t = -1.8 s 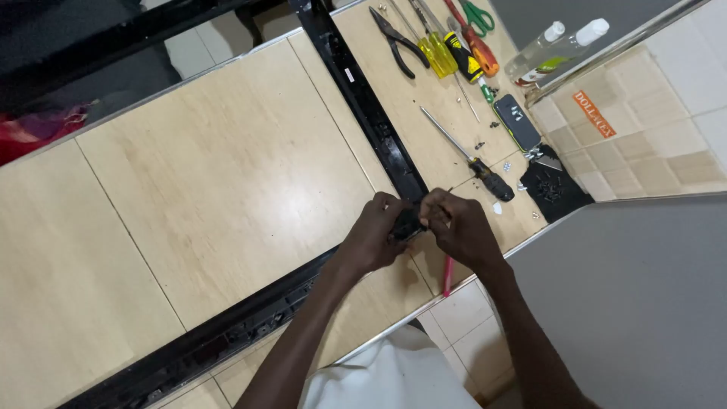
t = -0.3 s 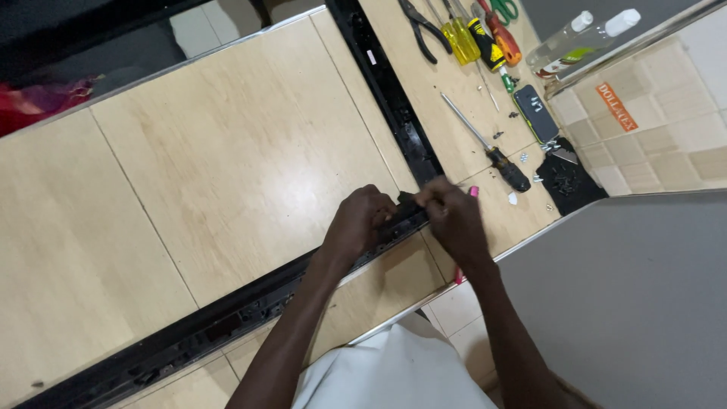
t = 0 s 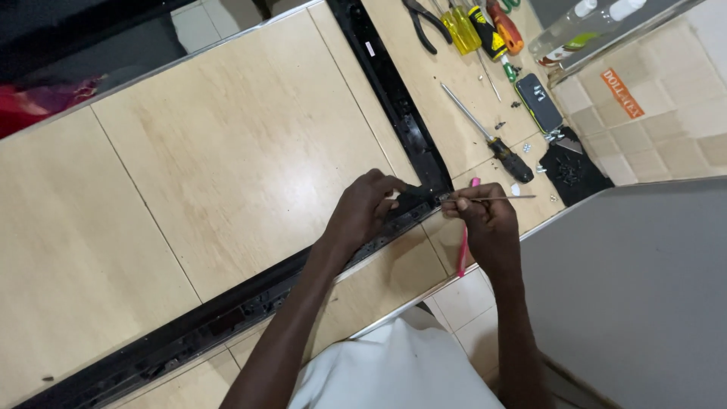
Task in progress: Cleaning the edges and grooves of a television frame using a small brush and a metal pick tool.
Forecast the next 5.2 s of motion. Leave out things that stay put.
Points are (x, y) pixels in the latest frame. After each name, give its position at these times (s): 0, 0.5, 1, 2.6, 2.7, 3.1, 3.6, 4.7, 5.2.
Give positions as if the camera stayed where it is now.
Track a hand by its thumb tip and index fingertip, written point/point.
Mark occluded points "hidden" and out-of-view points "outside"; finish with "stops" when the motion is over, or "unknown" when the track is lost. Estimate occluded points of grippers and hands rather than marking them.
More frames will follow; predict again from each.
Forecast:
pink toothbrush: (466, 229) (466, 229) (466, 229) (493, 215) (496, 213) (492, 219) (494, 204) (431, 232) (432, 245)
thin metal pick: (488, 199) (497, 218) (482, 178) (316, 258) (307, 254) (301, 235) hidden (332, 242) (330, 244)
small black cloth scrap: (411, 198) (419, 199) (377, 204) hidden hidden hidden hidden hidden hidden
left hand: (397, 202)/(404, 193) (414, 200)/(415, 191) (385, 208)/(387, 195) (297, 227)/(309, 252) (291, 226)/(307, 252) (294, 215)/(315, 247) unknown
right hand: (462, 200)/(463, 195) (471, 212)/(476, 207) (453, 176)/(458, 172) (482, 229)/(489, 235) (486, 234)/(494, 237) (490, 235)/(482, 252) (492, 228)/(488, 226) (434, 255)/(431, 248) (435, 272)/(431, 265)

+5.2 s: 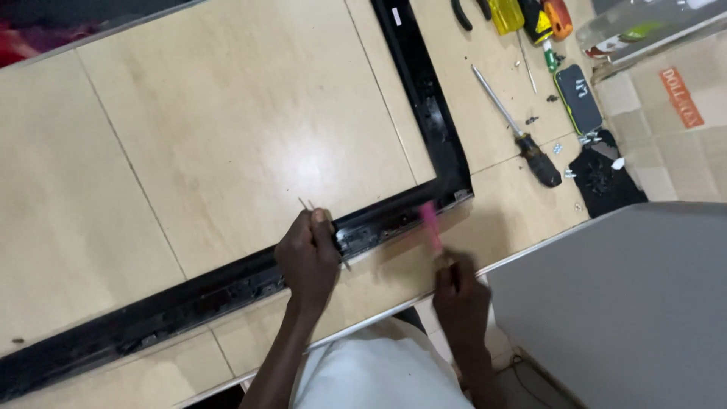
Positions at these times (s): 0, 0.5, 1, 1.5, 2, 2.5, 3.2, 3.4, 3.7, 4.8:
pink toothbrush: (437, 247) (540, 236) (459, 232) (568, 248) (528, 224) (450, 211) (422, 212) (436, 224) (525, 225) (578, 209)
thin metal pick: (325, 234) (309, 222) (411, 238) (512, 254) (496, 230) (465, 223) (467, 229) (468, 231) (469, 234) (529, 207)
small black cloth scrap: hidden hidden (415, 242) (380, 211) (397, 217) (400, 220) (399, 223) (399, 223) (393, 221) (423, 182)
left hand: (315, 216)/(328, 231) (301, 204)/(316, 219) (449, 249)/(447, 236) (397, 216)/(399, 210) (392, 220)/(387, 208) (401, 231)/(407, 209) (404, 240)/(414, 208) (406, 238)/(414, 209) (403, 229)/(409, 207) (435, 183)/(438, 170)
right hand: (436, 274)/(433, 266) (539, 259)/(533, 256) (436, 258)/(439, 255) (506, 251)/(510, 251) (478, 227)/(491, 226) (440, 227)/(447, 222) (426, 230)/(428, 233) (423, 234)/(430, 232) (463, 232)/(474, 235) (521, 201)/(532, 203)

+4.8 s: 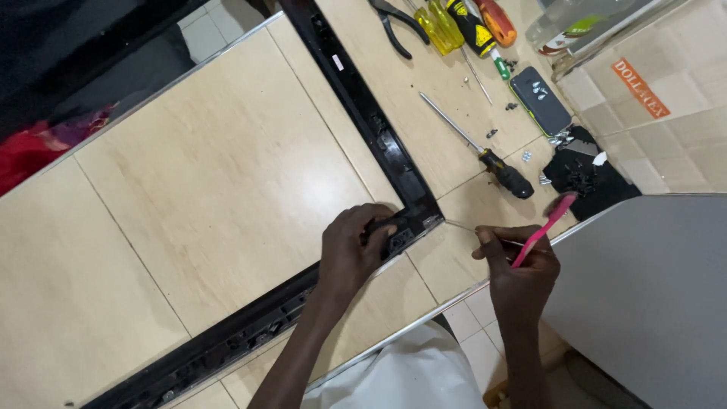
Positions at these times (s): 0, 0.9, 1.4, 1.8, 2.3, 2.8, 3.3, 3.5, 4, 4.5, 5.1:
pink toothbrush: (540, 233) (529, 220) (518, 224) (471, 208) (494, 190) (486, 190) (487, 190) (464, 203) (450, 213) (519, 163) (502, 172)
thin metal pick: (491, 236) (499, 225) (498, 228) (478, 223) (476, 222) (476, 222) (480, 218) (483, 213) (490, 202) (496, 192) (493, 200)
small black cloth scrap: (382, 226) (421, 201) (439, 220) (440, 222) (442, 226) (439, 227) (440, 227) (435, 232) (436, 222) (443, 217) (443, 220)
left hand: (393, 226)/(395, 212) (416, 215)/(414, 212) (443, 218)/(442, 207) (435, 233)/(441, 208) (428, 235)/(442, 228) (442, 238)/(440, 226) (443, 238)/(439, 226) (450, 242)/(440, 239) (449, 233)/(447, 213) (449, 233)/(443, 209) (450, 231)/(440, 210)
right hand: (483, 231)/(493, 232) (485, 217)/(492, 217) (481, 223)/(489, 221) (465, 220)/(470, 221) (465, 219)/(477, 223) (463, 216)/(474, 222) (464, 218)/(474, 220) (464, 220)/(474, 221) (458, 223)/(468, 225) (473, 198)/(481, 195) (472, 203)/(477, 200)

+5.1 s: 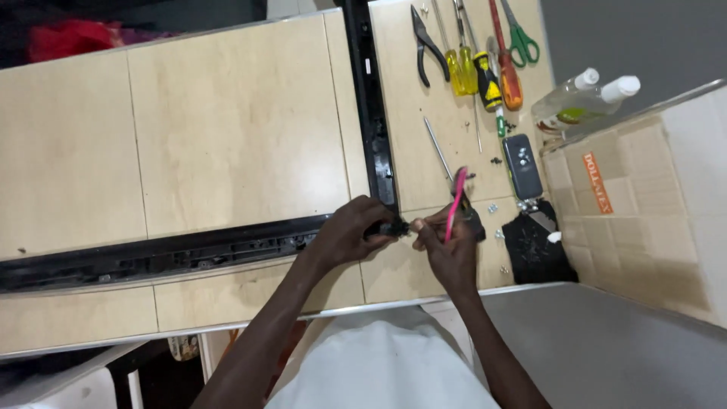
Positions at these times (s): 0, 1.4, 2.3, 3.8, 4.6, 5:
pink toothbrush: (454, 206) (391, 230) (492, 246) (504, 250) (492, 246) (486, 266)
thin metal pick: (437, 226) hidden (465, 255) (482, 264) (471, 263) (460, 278)
small black cloth scrap: (393, 228) (375, 231) (372, 200) (362, 114) (314, 218) (312, 232)
left hand: (394, 239)/(394, 218) (394, 240)/(396, 226) (370, 209)/(363, 190) (356, 110)/(364, 104) (293, 221)/(306, 225) (306, 227)/(312, 227)
right hand: (419, 221)/(426, 221) (401, 230)/(405, 232) (447, 246)/(453, 249) (468, 257)/(476, 263) (454, 261)/(465, 264) (440, 271)/(452, 278)

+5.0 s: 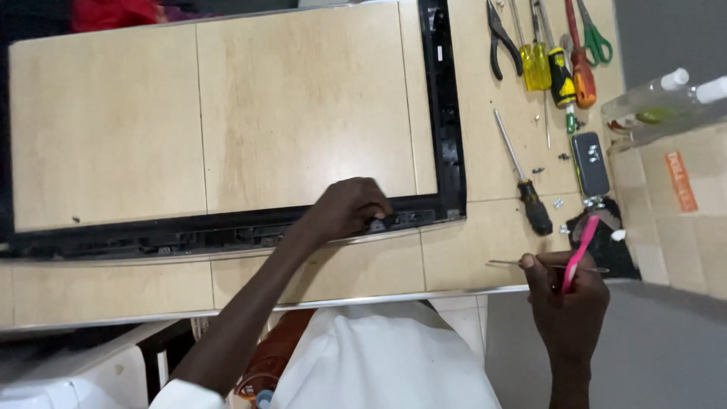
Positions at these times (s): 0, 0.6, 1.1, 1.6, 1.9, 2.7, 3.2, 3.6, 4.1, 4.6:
pink toothbrush: (578, 254) (503, 303) (495, 276) (435, 218) (396, 221) (383, 210) (420, 211) (429, 194) (405, 197) (391, 218)
thin metal pick: (548, 266) (465, 303) (464, 282) (409, 227) hidden hidden (401, 227) (416, 211) hidden hidden
small black cloth scrap: (386, 216) (383, 198) (279, 210) hidden hidden hidden hidden hidden hidden hidden
left hand: (380, 210)/(386, 211) (369, 199)/(376, 201) (262, 213)/(275, 211) (387, 227)/(387, 217) (377, 240)/(381, 210) (377, 238)/(381, 210) (377, 239)/(379, 201) (374, 234)/(377, 200) (372, 234)/(378, 202) (375, 235)/(380, 208)
right hand: (526, 258)/(538, 267) (451, 290)/(457, 301) (447, 271)/(457, 283) (397, 225)/(409, 225) (390, 221)/(392, 222) (390, 229)/(389, 225) (387, 217)/(395, 219) (392, 208)/(400, 210) (395, 214)/(403, 215) (398, 235)/(402, 231)

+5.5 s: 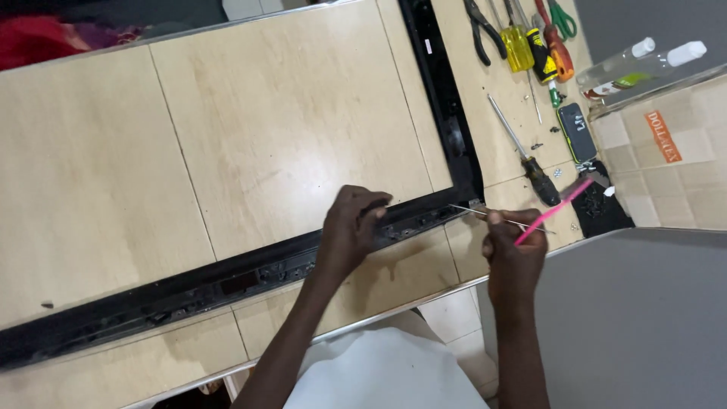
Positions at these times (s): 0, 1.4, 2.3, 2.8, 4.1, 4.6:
pink toothbrush: (552, 211) (486, 203) (482, 222) (458, 220) stops
thin metal pick: (502, 219) (469, 220) (514, 230) (509, 225) (441, 217) (464, 221)
left hand: (388, 208)/(391, 195) (404, 215)/(406, 206) (391, 225)/(384, 204) (396, 246)/(403, 220) stops
right hand: (489, 215)/(500, 216) (461, 216)/(469, 221) (502, 225)/(478, 236) (498, 223)/(496, 221) (438, 229)/(432, 220) (447, 223)/(445, 217)

